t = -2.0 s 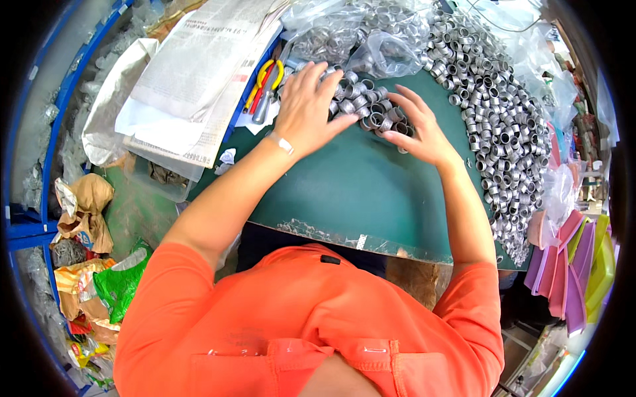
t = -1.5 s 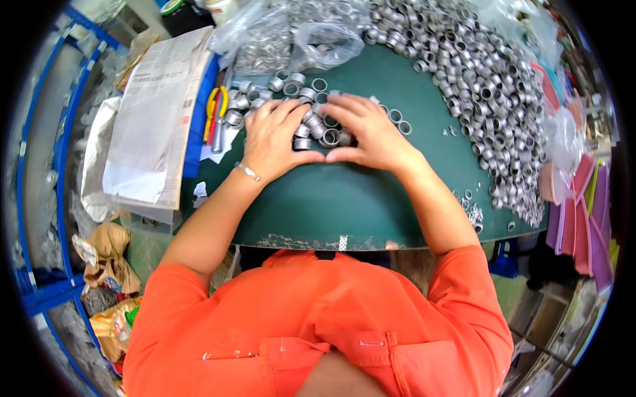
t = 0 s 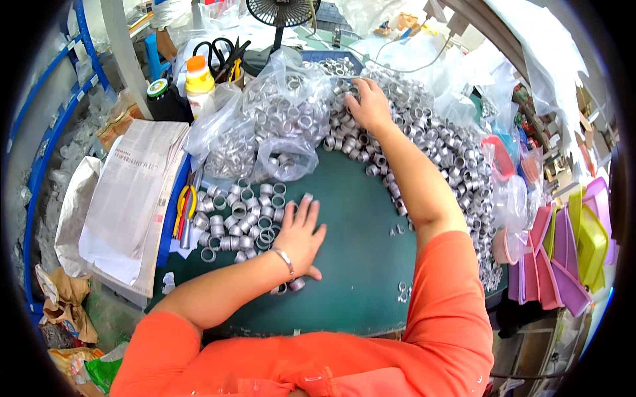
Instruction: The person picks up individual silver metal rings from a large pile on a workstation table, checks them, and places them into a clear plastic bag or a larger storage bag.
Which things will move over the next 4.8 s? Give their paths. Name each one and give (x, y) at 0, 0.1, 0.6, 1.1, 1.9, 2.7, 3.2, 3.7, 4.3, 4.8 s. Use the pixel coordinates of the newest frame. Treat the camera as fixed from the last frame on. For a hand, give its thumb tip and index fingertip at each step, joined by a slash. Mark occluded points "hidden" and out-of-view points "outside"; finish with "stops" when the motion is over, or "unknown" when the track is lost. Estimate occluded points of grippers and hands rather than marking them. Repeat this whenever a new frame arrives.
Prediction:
silver metal ring: hidden hidden hidden hidden hidden (309, 204) (295, 222) hidden hidden hidden
left hand: (316, 276)/(322, 225) (314, 276)/(310, 221) (326, 240)/(321, 206) (333, 264)/(332, 246) (285, 254)/(291, 247) (285, 253)/(292, 246) (282, 254)/(289, 248) (252, 245)/(269, 233) (277, 252)/(277, 231) (285, 248)/(281, 231)
right hand: (346, 96)/(353, 82) (338, 84)/(342, 75) (337, 123)/(342, 118) (354, 188)/(356, 173) (315, 189)/(320, 178) (343, 223)/(345, 215) (300, 220)/(295, 214) (338, 174)/(344, 157) (305, 145)/(321, 125) (325, 170)/(327, 161)

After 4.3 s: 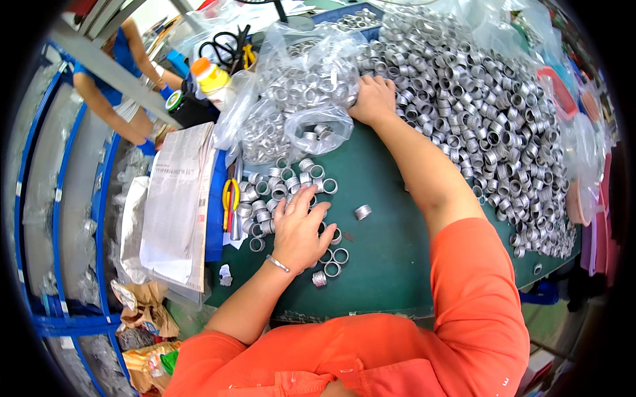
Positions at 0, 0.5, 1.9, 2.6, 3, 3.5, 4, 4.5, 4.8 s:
small heap of silver rings: (278, 198) (278, 198) (278, 198) (278, 198) (278, 198) (278, 198) (287, 212) (285, 217) (285, 217)
silver metal ring: hidden hidden hidden hidden hidden (423, 212) (423, 212) (409, 232) (387, 276)
left hand: (331, 229)/(328, 207) (339, 224)/(332, 206) (348, 218)/(337, 202) (361, 205)/(356, 194) (361, 202)/(357, 192) (298, 200)/(301, 189) (320, 298)/(286, 237) (310, 277)/(291, 254) (365, 290)/(367, 263)
right hand: (347, 108)/(358, 84) (372, 132)/(372, 121) (459, 129)/(458, 120) (435, 118)/(429, 113) (484, 151)/(478, 140) (377, 256)/(393, 219) (301, 281)/(305, 244) (410, 239)/(414, 233) (390, 279)/(392, 260)

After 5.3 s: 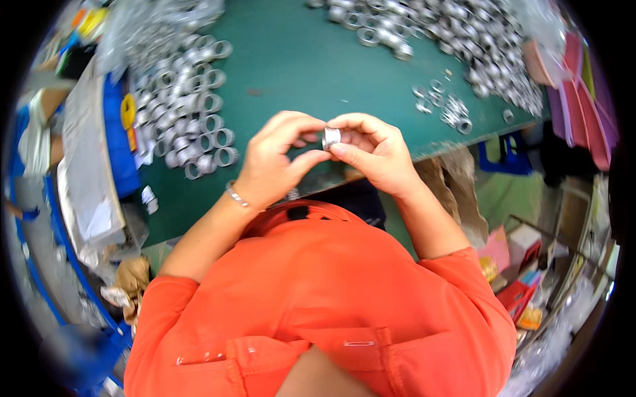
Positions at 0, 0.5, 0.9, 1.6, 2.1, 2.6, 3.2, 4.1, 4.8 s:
silver metal ring: hidden hidden hidden hidden hidden (340, 32) (383, 34) hidden hidden
left hand: (322, 153)/(321, 126) (315, 75)/(315, 49) outside (334, 30)/(327, 28) (322, 57)/(316, 47) (322, 59)/(312, 46) stops
right hand: (336, 149)/(331, 128) (466, 153)/(471, 143) (350, 27)/outside (349, 59)/(348, 31) (333, 42)/(331, 35) (331, 41)/(327, 35) (384, 32)/(376, 24) (436, 112)/(439, 105) (375, 109)/(380, 94)

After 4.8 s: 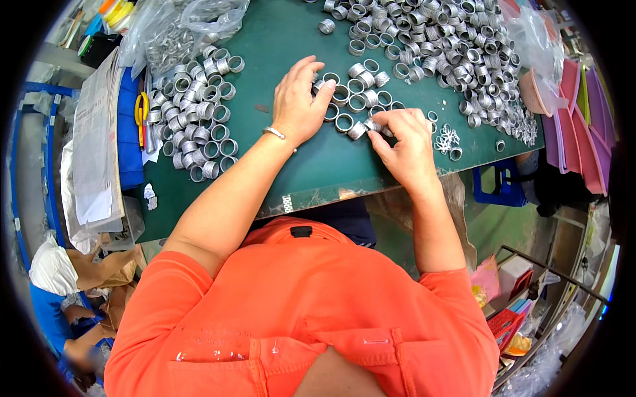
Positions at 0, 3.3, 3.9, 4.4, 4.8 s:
right hand: (373, 134)/(378, 121) (334, 128)/(332, 114) (369, 141)/(376, 122) (356, 142)/(365, 121) (397, 112)/(398, 102)

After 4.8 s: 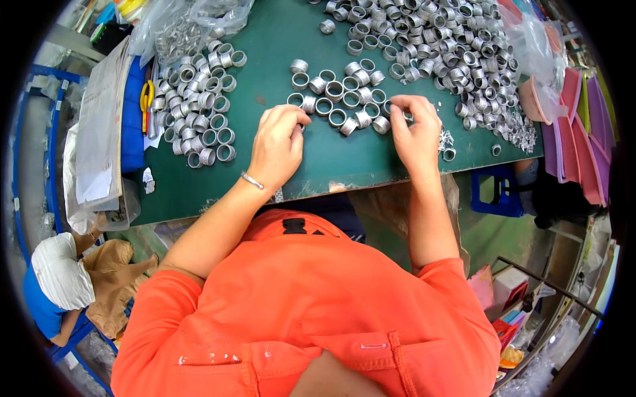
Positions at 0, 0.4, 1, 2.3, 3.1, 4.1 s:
left hand: (295, 124)/(302, 119) (292, 133)/(296, 122) (330, 127)/(326, 106) (299, 137)/(300, 116) (361, 103)/(365, 90) (309, 132)/(309, 101)
right hand: (392, 111)/(393, 101) (387, 85)/(382, 74) (359, 109)/(355, 101) (423, 83)/(426, 75) (462, 145)/(462, 139) (407, 117)/(413, 104)

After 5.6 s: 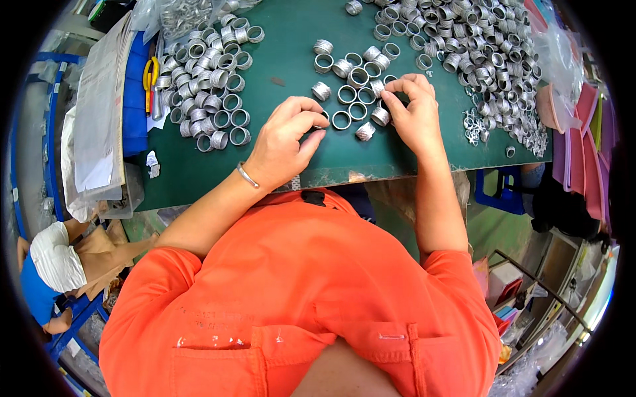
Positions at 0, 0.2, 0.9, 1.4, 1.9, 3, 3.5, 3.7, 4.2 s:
silver metal ring: (387, 100) (384, 91) (363, 136) (444, 204) hidden hidden hidden hidden hidden
silver metal ring: (381, 116) (381, 116) (381, 116) (381, 116) (399, 125) hidden hidden hidden hidden
silver metal ring: hidden hidden hidden (382, 116) (382, 116) (376, 113) (454, 202) hidden hidden
silver metal ring: (365, 131) (365, 131) (365, 131) (365, 131) (361, 120) (359, 125) (362, 137) (359, 140) (323, 162)
left hand: (319, 131)/(324, 122) (331, 132)/(334, 108) (348, 147)/(353, 121) (334, 134)/(342, 120) (351, 127)/(357, 112) (355, 124)/(358, 115) (348, 128)/(356, 126) (343, 133)/(351, 132) (297, 138)/(309, 138)
right hand: (384, 95)/(388, 88) (384, 101)/(385, 98) (376, 136)/(373, 127) (455, 199)/(459, 193) (406, 123)/(404, 117) (377, 124)/(384, 116) (456, 200)/(459, 200) (413, 214)/(416, 213) (348, 141)/(351, 131)

